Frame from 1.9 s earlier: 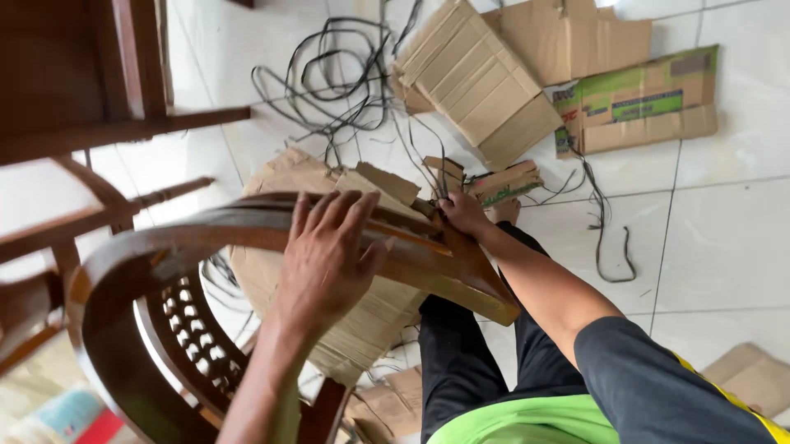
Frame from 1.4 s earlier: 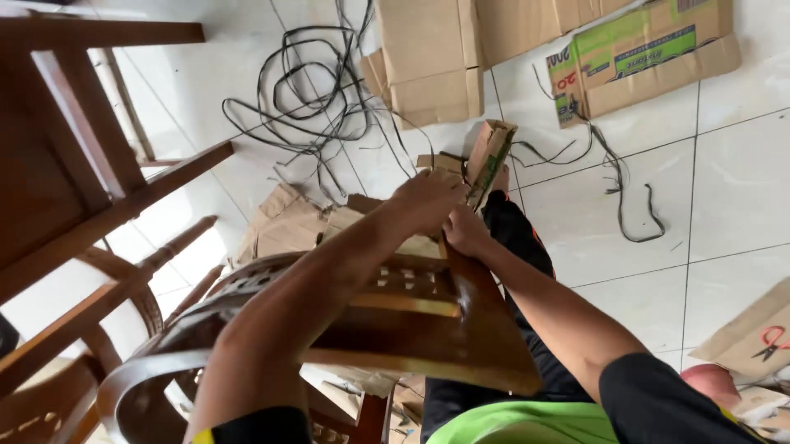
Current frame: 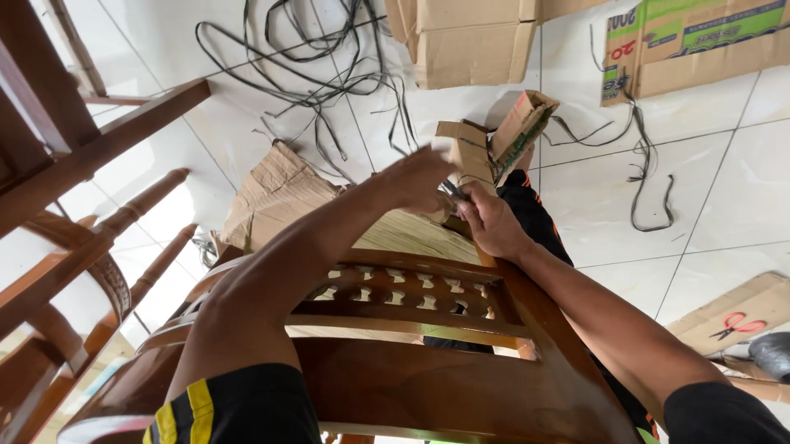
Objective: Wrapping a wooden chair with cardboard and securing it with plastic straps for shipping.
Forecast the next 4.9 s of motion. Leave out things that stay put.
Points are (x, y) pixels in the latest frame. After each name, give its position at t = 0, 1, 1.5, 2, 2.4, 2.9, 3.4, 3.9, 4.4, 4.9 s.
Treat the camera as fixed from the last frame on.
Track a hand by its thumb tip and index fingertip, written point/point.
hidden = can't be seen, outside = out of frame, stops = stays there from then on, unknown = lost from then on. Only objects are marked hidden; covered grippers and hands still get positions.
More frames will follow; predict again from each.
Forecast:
long black plastic strap: (454, 192) (304, 203) (218, 216) (170, 227) (153, 248) (101, 288) (30, 332) (80, 310) (75, 311) (58, 309)
left hand: (435, 198)/(459, 165) (349, 176)/(342, 180) (284, 175)/(286, 189) (270, 184)/(268, 199) (245, 203)/(259, 204) (229, 224)/(238, 227) (219, 243)/(237, 224) (236, 228)/(247, 223) stops
right hand: (462, 202)/(457, 197) outside/(363, 364) outside/(374, 371) (428, 439)/(409, 355) (519, 357)/(509, 326) (345, 423)/(269, 357) (454, 380)/(416, 308) (269, 430)/(300, 351) (320, 386)/(330, 314) (257, 224)/(244, 213)

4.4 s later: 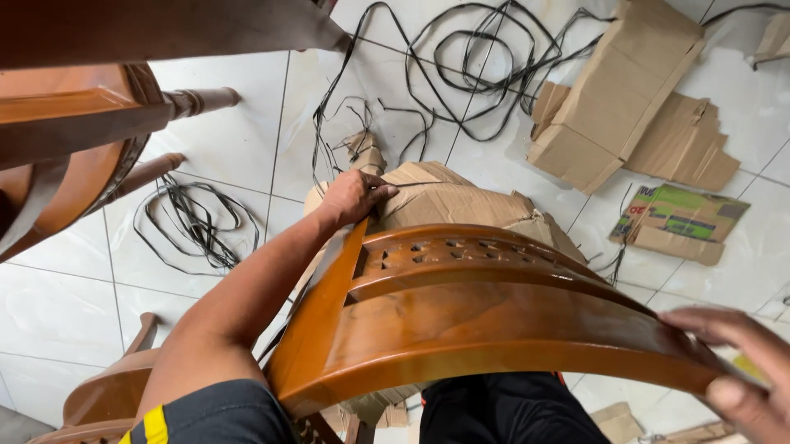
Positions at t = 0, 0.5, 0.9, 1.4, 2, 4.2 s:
long black plastic strap: (407, 184) (400, 176) (394, 172) (356, 185) (341, 209) (305, 274)
left hand: (398, 187)/(390, 187) (396, 183)/(394, 182) (373, 175)/(376, 169) (326, 202)/(319, 204) (329, 220)/(329, 224) (302, 289)/(306, 285)
right hand: (711, 368)/(680, 305) (446, 193)/(429, 176) (436, 192)/(438, 182) (433, 191)/(429, 182) (445, 191)/(429, 182) (611, 286)/(578, 231)

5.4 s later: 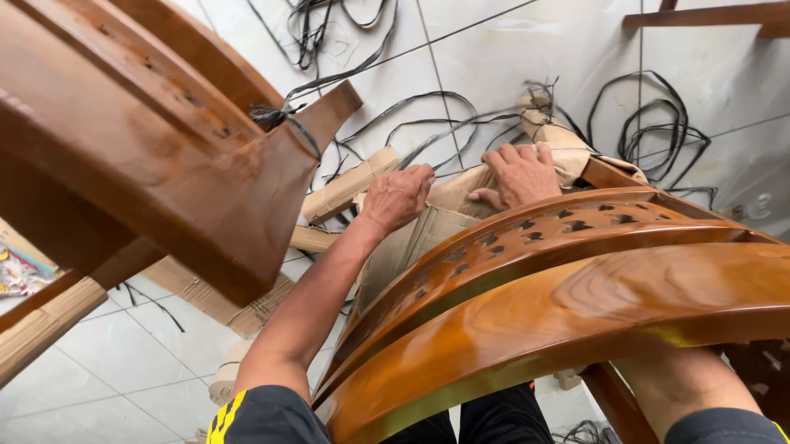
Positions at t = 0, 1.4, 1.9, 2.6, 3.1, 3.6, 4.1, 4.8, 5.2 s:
long black plastic strap: (426, 148) (393, 201) (395, 205) (399, 196) (375, 252) (367, 263) (323, 205) (361, 353) (342, 307)
left hand: (428, 182)/(424, 184) (409, 241)/(391, 235) (407, 242)/(394, 238) (397, 247)/(387, 222) (383, 275)/(385, 256) (378, 280)/(382, 264) (363, 292)/(368, 278) (372, 262)/(360, 250) (384, 252)/(368, 246)
right hand: (471, 197)/(485, 162) (470, 194)/(485, 158) (473, 195)/(486, 157) (413, 246)/(410, 214) (416, 243)/(413, 210) (414, 248)/(407, 216) (422, 232)/(419, 206) (378, 294)/(386, 275) (365, 315)/(369, 303)

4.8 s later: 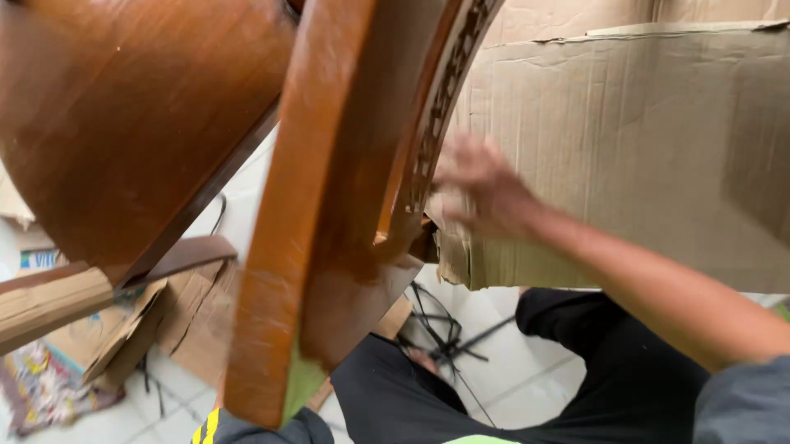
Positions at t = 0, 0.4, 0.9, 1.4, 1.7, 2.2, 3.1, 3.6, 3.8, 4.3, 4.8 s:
long black plastic strap: (438, 327) (401, 299) (380, 286) (372, 302) (389, 299) (414, 285) (432, 273) (446, 269) (457, 299) (502, 298) (552, 308)
left hand: (420, 171)/(403, 161) (435, 185)/(414, 177) (430, 187)/(406, 182) (408, 210)/(407, 206) (388, 238)/(398, 240) (423, 291)/(436, 298) (443, 274)/(452, 285) (445, 271)/(453, 273) (443, 263)/(449, 271) (444, 284)/(453, 279) (548, 310)/(595, 289)
right hand: (438, 201)/(441, 170) (430, 261)/(429, 215) (422, 274)/(423, 231) (427, 264)/(423, 230) (425, 263)/(422, 231) (424, 261)/(422, 230) (464, 301)/(459, 289) (447, 302)/(448, 282) (452, 310)/(442, 312) (551, 316)/(536, 321) (578, 314)/(568, 315)

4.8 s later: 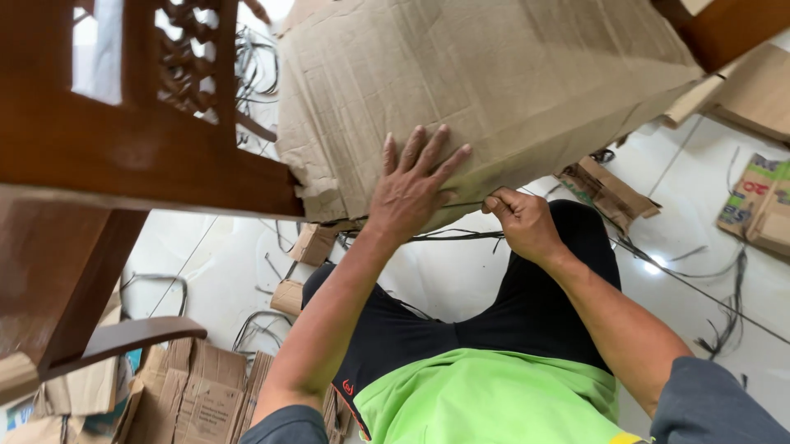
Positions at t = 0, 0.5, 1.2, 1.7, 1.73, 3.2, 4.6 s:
long black plastic strap: (467, 205) (517, 181) (586, 155) (640, 127) (643, 126) (684, 149) (789, 13)
left hand: (456, 202)/(473, 149) (466, 182)/(486, 133) (552, 156)/(569, 124) (625, 141)/(643, 95) (631, 140)/(650, 87) (656, 100)/(661, 16) outside
right hand: (492, 197)/(486, 205) (560, 171)/(560, 179) (624, 140)/(624, 150) (664, 114)/(663, 121) (666, 114)/(665, 122) (756, 67)/(730, 82) outside

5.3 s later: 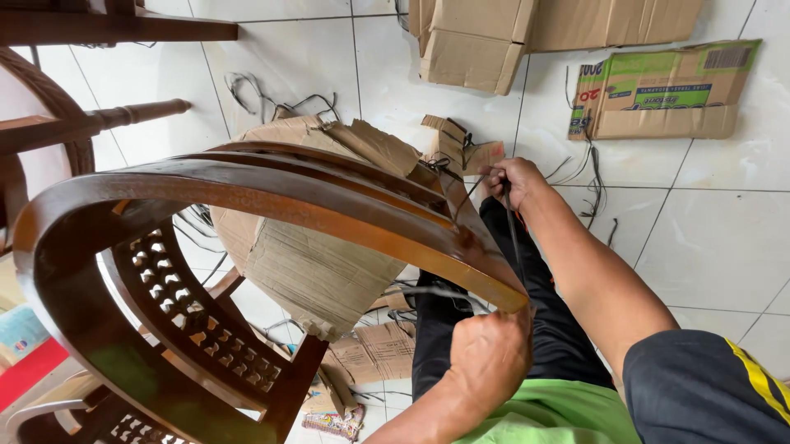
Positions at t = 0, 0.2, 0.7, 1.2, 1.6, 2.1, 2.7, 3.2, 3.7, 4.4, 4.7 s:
long black plastic strap: (510, 228) (500, 225) (515, 244) (544, 262) (367, 170) (280, 124) (208, 115) (218, 123) (222, 133) (234, 136) (209, 148)
left hand: (510, 329)/(521, 319) (493, 346)/(496, 348) (495, 369)/(498, 362) (564, 338)/(541, 355) (265, 149)/(272, 158) (173, 87)/(184, 110) (172, 101)/(183, 119) (186, 116)/(196, 128) (203, 129)/(212, 140) (207, 142)/(215, 146) (183, 161)/(190, 167)
right hand: (494, 169)/(478, 169) (488, 170)/(474, 170) (487, 173)/(478, 174) (496, 177)/(480, 179) (454, 167)/(449, 173) (438, 151)/(447, 159) (192, 203)/(182, 153) (203, 200)/(177, 158) (191, 153)/(211, 147) (265, 148)/(274, 141) (259, 141)/(268, 136)

